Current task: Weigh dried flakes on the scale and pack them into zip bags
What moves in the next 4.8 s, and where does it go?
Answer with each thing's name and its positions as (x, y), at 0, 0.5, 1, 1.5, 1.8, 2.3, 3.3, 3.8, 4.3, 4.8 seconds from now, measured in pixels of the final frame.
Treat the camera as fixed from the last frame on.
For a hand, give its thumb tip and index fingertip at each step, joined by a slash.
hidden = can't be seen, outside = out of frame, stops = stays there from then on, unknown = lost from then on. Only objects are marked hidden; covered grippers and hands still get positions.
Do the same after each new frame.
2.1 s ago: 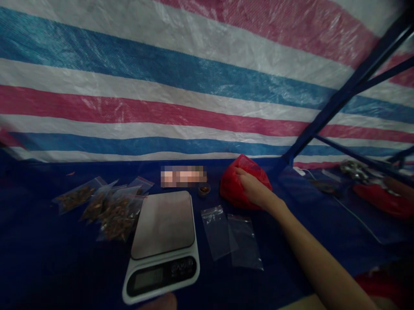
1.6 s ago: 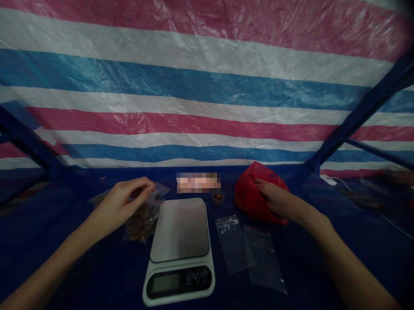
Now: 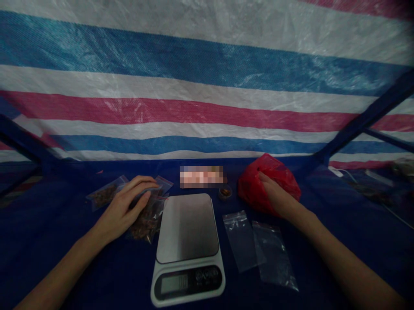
left hand: (150, 194)/(159, 189) (147, 191)/(156, 185) stops
right hand: (257, 186)/(241, 179) (259, 188)/(243, 188) (267, 182)/(253, 185) (273, 167)/(265, 168) (237, 185)/(227, 190) (226, 187)/(219, 186) (236, 179)/(232, 180) (238, 190)/(234, 191) (239, 179)/(231, 178) (270, 187)/(256, 181)

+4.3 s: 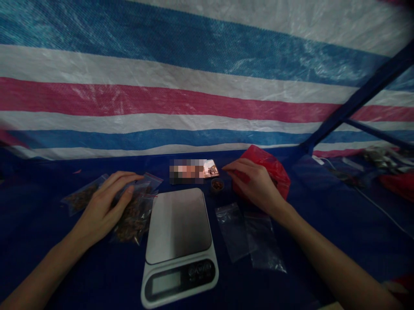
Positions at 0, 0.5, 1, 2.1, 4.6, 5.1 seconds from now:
right hand: (231, 171)/(223, 171) (261, 178)/(247, 173) (259, 176)/(244, 173) (216, 187)/(210, 184) (260, 175)/(247, 171) (257, 175)/(249, 174)

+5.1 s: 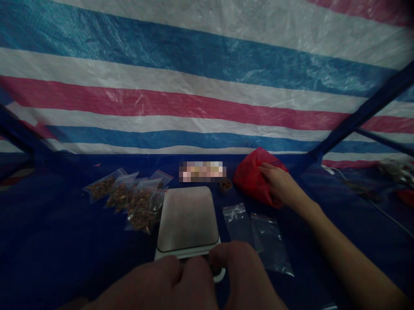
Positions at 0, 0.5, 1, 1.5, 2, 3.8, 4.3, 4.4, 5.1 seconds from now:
right hand: (264, 178)/(256, 177) (264, 174)/(257, 176) (271, 183)/(259, 176) (266, 181)/(256, 178) (264, 176)/(257, 180) (226, 190)/(226, 190) (225, 185)/(224, 186) (228, 178)/(226, 179) (240, 297)/outside

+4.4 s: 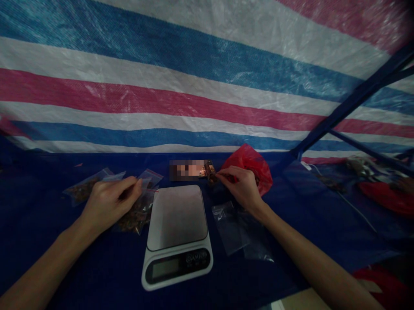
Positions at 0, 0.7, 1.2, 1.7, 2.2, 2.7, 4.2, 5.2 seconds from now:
small clear plastic cup: (212, 180) (212, 180) (212, 180) (212, 180) (212, 180) (212, 180) (184, 208) (184, 207)
left hand: (141, 185)/(135, 194) (139, 181)/(128, 196) (139, 181)/(127, 197) (139, 181)/(128, 197) (140, 182)/(129, 197) (138, 180)/(128, 195) (118, 170)/(117, 184) (132, 178)/(139, 189)
right hand: (217, 177)/(215, 178) (225, 286)/(223, 302) (216, 290)/(213, 304) (218, 295)/(212, 302) (224, 286)/(215, 294) (229, 241)/(224, 254) (191, 209)/(184, 182) (223, 207)/(216, 199)

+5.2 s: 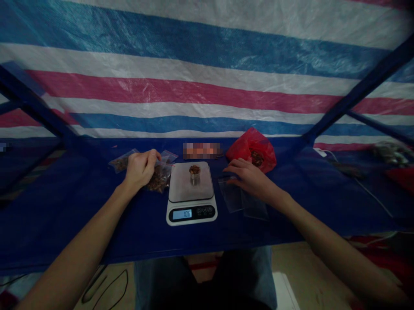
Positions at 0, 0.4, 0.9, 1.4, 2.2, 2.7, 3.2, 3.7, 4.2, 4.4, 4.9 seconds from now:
small clear plastic cup: (195, 175) (195, 175) (195, 175) (195, 175) (195, 175) (196, 167) (189, 164) (192, 153) (218, 161) hidden hidden
clear zip bag: (233, 195) (233, 195) (218, 160) (186, 153) (170, 163) (172, 167) (173, 168) (172, 164) (173, 164) (187, 175) (197, 176)
left hand: (155, 152)/(160, 162) (158, 153)/(163, 162) (171, 155)/(173, 146) (188, 149)/(206, 144) (173, 163)/(181, 151) (178, 163)/(181, 160) (179, 167)/(181, 161) (181, 163)/(180, 158) (181, 152)/(177, 158) (193, 156)/(189, 162) (193, 157)/(194, 167)
right hand: (227, 179)/(222, 173) (227, 176)/(227, 176) (228, 153)/(224, 156) (197, 150)/(187, 149) (203, 171)/(198, 151) (191, 174)/(192, 162) (184, 172)/(189, 161) (194, 157)/(186, 141) (214, 164)/(216, 156) (205, 162)/(205, 168) (207, 160)/(201, 166)

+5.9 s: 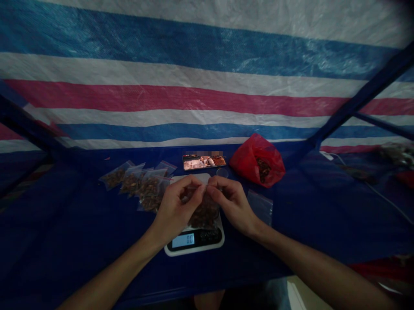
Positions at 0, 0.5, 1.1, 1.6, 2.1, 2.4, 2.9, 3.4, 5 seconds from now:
clear zip bag: (203, 207) (199, 205) (154, 201) (154, 201) (154, 201) (154, 201) (154, 201) hidden hidden
clear zip bag with red seal line: (261, 208) (261, 208) (257, 212) (211, 158) (190, 162) (181, 164) (170, 166) (179, 176) (168, 169)
left hand: (207, 187)/(205, 195) (193, 177)/(189, 184) (145, 163)/(145, 152) (206, 157)/(219, 153) (195, 156)/(203, 152) (199, 156)/(203, 153) (170, 164)/(176, 158) (183, 172)/(184, 171) (187, 170)/(185, 164)
right hand: (206, 187)/(210, 201) (210, 182)/(212, 191) (261, 198)/(262, 200) (211, 154)/(201, 157) (204, 162)/(190, 162) (209, 163)/(192, 170) (268, 163)/(260, 164) (255, 175)/(244, 171) (165, 171)/(157, 169)

